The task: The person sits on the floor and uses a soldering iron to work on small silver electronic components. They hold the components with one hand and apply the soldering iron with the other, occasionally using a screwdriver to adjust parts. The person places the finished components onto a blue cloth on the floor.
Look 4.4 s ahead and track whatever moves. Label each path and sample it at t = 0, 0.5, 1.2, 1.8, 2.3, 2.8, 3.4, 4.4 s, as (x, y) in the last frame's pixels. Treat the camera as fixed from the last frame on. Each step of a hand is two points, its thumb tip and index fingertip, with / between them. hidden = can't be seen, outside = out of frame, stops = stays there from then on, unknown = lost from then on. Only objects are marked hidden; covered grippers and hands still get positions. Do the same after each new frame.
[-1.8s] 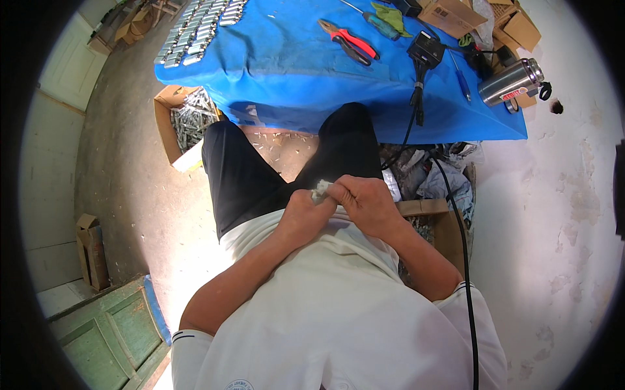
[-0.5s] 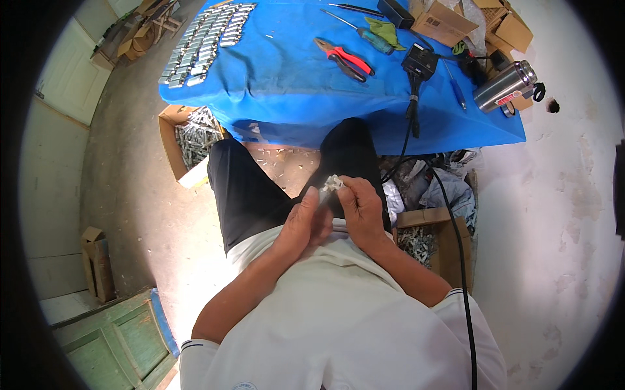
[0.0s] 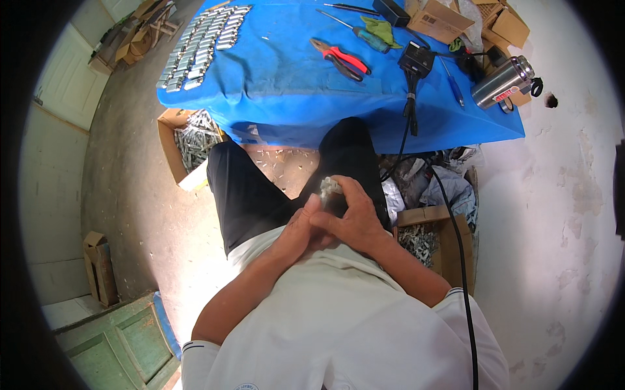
small silver motor: (325, 198) (316, 206) (313, 207) (307, 203) (300, 200) (311, 203) (321, 203) (303, 193)
whitish plastic motor housing: (329, 185) (319, 192) (323, 202) (327, 202) (377, 215) hidden hidden hidden
left hand: (311, 191)/(334, 224) (303, 194)/(337, 206) (306, 193)/(324, 214) (298, 189)/(306, 212) (291, 187)/(298, 214) (301, 188)/(307, 215) (308, 189)/(312, 213) (295, 182)/(305, 205)
right hand: (313, 220)/(330, 180) (311, 222)/(324, 188) (315, 217)/(318, 205) (321, 215)/(317, 202) (374, 226)/(378, 217) (358, 216)/(356, 208) (329, 211)/(327, 206) (306, 206)/(307, 186)

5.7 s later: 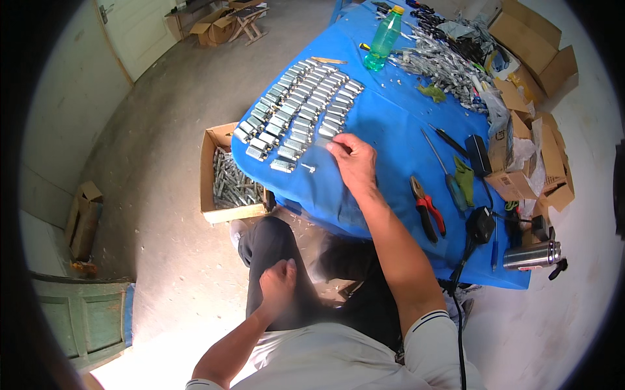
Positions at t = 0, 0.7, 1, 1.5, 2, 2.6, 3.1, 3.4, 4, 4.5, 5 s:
small white-tipped pin: (310, 168) (310, 168) (304, 169) (338, 178) (350, 219) (371, 236) (357, 246) (354, 247) (361, 249) (352, 258) (350, 250)
left hand: (291, 259)/(286, 273) (296, 263)/(289, 275) (296, 263)/(290, 274) (293, 263)/(287, 274) (297, 263)/(291, 273) (333, 275)/(324, 283) (333, 276)/(324, 284) (333, 275)/(323, 283) (332, 276)/(325, 281) stops
right hand: (330, 148)/(335, 140) (328, 154)/(329, 149) (307, 173)/(309, 165) (344, 177)/(339, 173) (357, 215)/(354, 207) (376, 233)/(374, 228) (361, 250)/(359, 240) (358, 252)/(356, 244) (363, 251)/(356, 252) (354, 261)/(348, 256) (353, 258)/(346, 250)

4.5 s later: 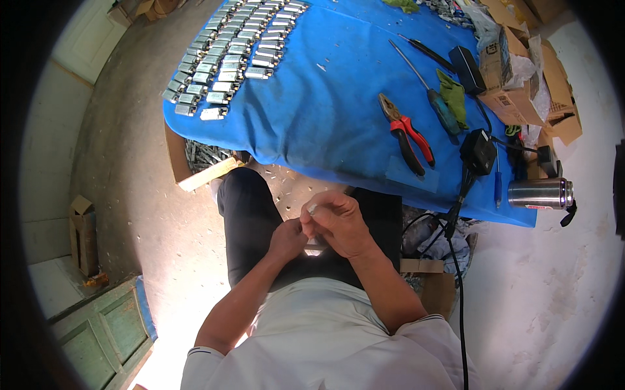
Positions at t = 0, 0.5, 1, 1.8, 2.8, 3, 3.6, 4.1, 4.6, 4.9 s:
small white-tipped pin: (312, 208) (312, 197) (325, 204) hidden hidden hidden hidden hidden hidden hidden
left hand: (310, 229)/(308, 230) (311, 229)/(310, 228) (311, 225)/(306, 232) (315, 223)/(307, 232) (328, 211)/(328, 208) (334, 207)/(334, 203) (347, 204)/(347, 202) (357, 209)/(355, 208) (348, 241)/(348, 238) (324, 245)/(316, 247)
right hand: (317, 210)/(310, 205) (318, 206)/(310, 197) (334, 206)/(324, 198) (348, 199)/(339, 201) (305, 216)/(310, 207) (304, 207)/(315, 208) (318, 200)/(327, 203) (328, 210)/(333, 209) (336, 236)/(336, 230) (344, 272)/(345, 263)

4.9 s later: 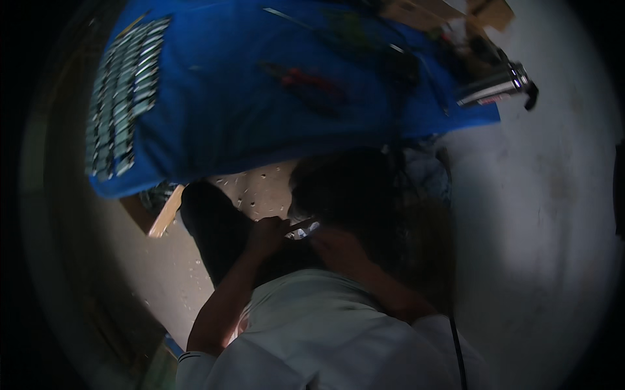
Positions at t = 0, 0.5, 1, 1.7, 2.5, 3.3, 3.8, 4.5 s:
left hand: (288, 225)/(284, 229) (273, 210)/(271, 219) (285, 220)/(282, 219) (273, 222)/(272, 220) (272, 237)/(270, 235) (270, 265)/(269, 267) (267, 269)/(267, 272) (268, 259)/(269, 263)
right hand: (313, 245)/(310, 235) (303, 263)/(295, 259) (308, 254)/(304, 252) (370, 212)/(365, 209) (353, 205)/(353, 200) (344, 199)/(346, 195) (343, 192)/(345, 189) (355, 190)/(355, 187)

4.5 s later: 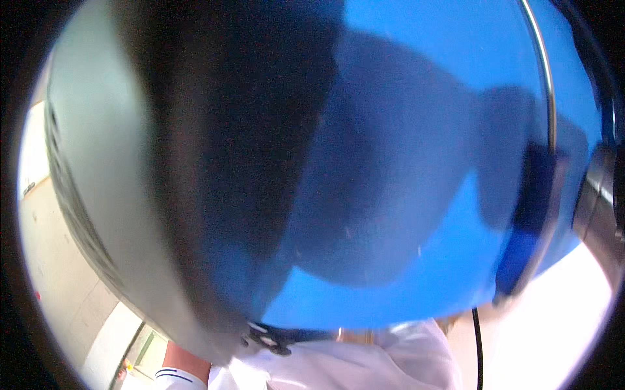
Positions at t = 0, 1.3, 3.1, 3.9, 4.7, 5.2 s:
left hand: (231, 256)/(235, 255) (246, 206)/(251, 208) (61, 86)/(71, 106) (56, 119)/(59, 137) (58, 126)/(62, 144) (54, 114)/(58, 137)
right hand: (375, 174)/(377, 169) (317, 265)/(317, 263) unknown

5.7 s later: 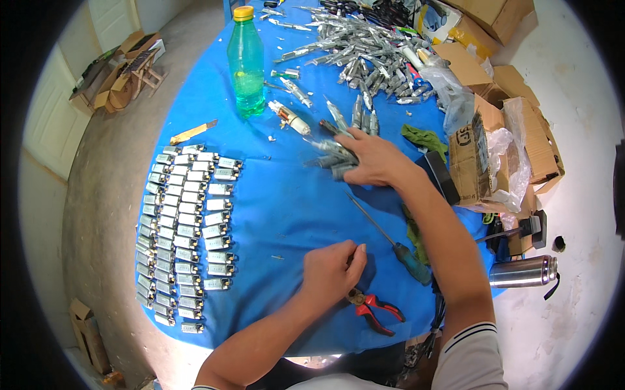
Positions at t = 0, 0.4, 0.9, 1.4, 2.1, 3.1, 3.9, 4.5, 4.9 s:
grey motor assembly with metal shaft: (342, 172) (331, 205) (331, 205) (337, 220) (335, 242) (323, 314) (319, 311) (320, 312) (323, 316)
bunch of grey motor assemblies: (344, 138) (353, 153) stops
left hand: (362, 249)/(349, 261) (364, 244)/(351, 257) (364, 249)/(353, 260) (352, 263)/(343, 269) (305, 302)/(308, 313) (300, 315)/(311, 319) (283, 313)/(305, 312) (286, 312)/(307, 309) (294, 316)/(309, 314)
right hand: (351, 174)/(341, 138) (370, 130)/(371, 124) (376, 154)/(373, 149) (357, 235)/(359, 212) (363, 260)/(357, 251) (357, 316)/(353, 302) (354, 318)/(353, 305) (360, 316)/(358, 307) (358, 320)/(359, 312)

